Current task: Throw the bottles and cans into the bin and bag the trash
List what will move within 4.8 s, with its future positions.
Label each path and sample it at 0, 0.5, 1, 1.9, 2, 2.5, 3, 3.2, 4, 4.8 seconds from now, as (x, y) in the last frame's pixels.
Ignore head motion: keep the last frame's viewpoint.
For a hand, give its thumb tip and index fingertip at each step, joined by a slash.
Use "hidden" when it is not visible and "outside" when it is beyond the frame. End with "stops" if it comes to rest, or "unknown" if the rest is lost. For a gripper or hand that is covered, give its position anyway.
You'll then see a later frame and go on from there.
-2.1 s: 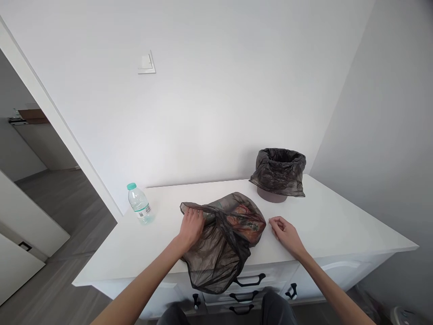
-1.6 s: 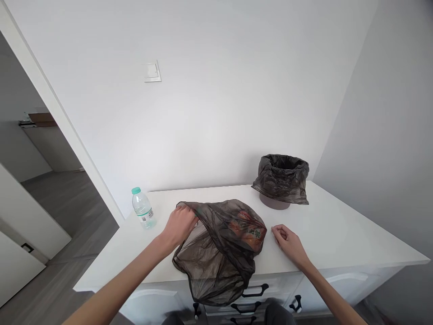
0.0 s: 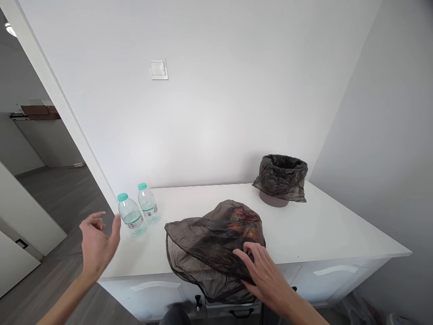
loose black plastic trash bag: (216, 248) (215, 243) (217, 236) (218, 245) (220, 244) (225, 248) (220, 242) (221, 241) (228, 263) (225, 267)
orange soda can: hidden (250, 240) (240, 226) (123, 241) stops
orange soda can: hidden hidden hidden hidden hidden hidden hidden (242, 229) (152, 228) (153, 228)
left hand: (122, 219)/(108, 223) (234, 236)/(236, 225) (231, 233)/(234, 219) (132, 229)/(116, 223) (134, 229)/(116, 222) (190, 277)/(198, 278) (257, 240)/(260, 230) (258, 243)/(261, 232) (144, 230)/(155, 221) (145, 225)/(162, 213)
right hand: (248, 277)/(235, 255) (262, 231)/(260, 232) (263, 221)/(259, 226) (262, 225)/(258, 226) (262, 225)/(258, 227) (265, 230)/(261, 234) (266, 238)/(264, 240) (266, 235)/(264, 236) (261, 239)/(260, 239) (267, 237)/(265, 241)

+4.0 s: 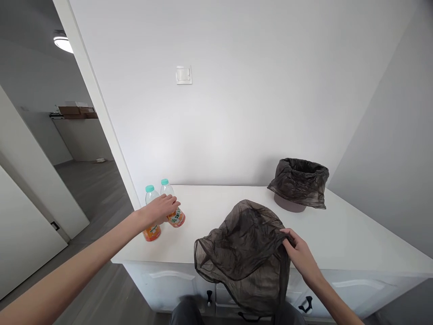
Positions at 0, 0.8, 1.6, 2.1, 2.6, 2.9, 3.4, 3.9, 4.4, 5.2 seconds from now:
loose black plastic trash bag: (245, 255) (245, 257) (249, 249) (262, 252) (262, 247) (248, 246) (246, 243) (246, 259) (244, 255) (250, 229)
left hand: (168, 218)/(178, 210) (168, 213)/(181, 205) (206, 241)/(211, 228) (224, 230)/(228, 221) (227, 273)/(254, 260) (215, 237)/(218, 245) (220, 248)/(210, 236) (227, 266)/(228, 273) (212, 272)/(211, 267) (223, 219)/(223, 220)
right hand: (279, 236)/(278, 236) (288, 233)/(285, 237) (276, 219)/(278, 213) (289, 219)/(294, 224) (301, 247)/(294, 228) (299, 262)/(292, 250) (292, 246)/(290, 251) (291, 263)/(287, 249) (285, 270)/(281, 244) (287, 255)/(284, 234)

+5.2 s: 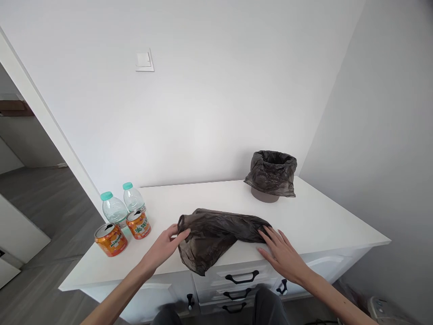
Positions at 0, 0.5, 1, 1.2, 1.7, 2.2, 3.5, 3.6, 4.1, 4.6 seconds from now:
loose black plastic trash bag: (218, 235) (221, 246) (220, 241) (215, 234) (218, 238) (219, 224) (216, 241) (215, 243) (215, 240) (214, 232)
left hand: (189, 228)/(193, 227) (190, 300)/(190, 260) (212, 228)/(212, 214) (208, 213)/(208, 202) (191, 280)/(210, 257) (185, 201)/(180, 192) unknown
right hand: (260, 251)/(257, 230) (263, 258)/(258, 237) (267, 253)/(260, 234) (266, 248)/(259, 229) (263, 247)/(254, 238) (263, 233)/(260, 236) (216, 217)/(214, 224) (215, 218)/(214, 223) (227, 259)/(223, 242) (223, 228)/(217, 218)

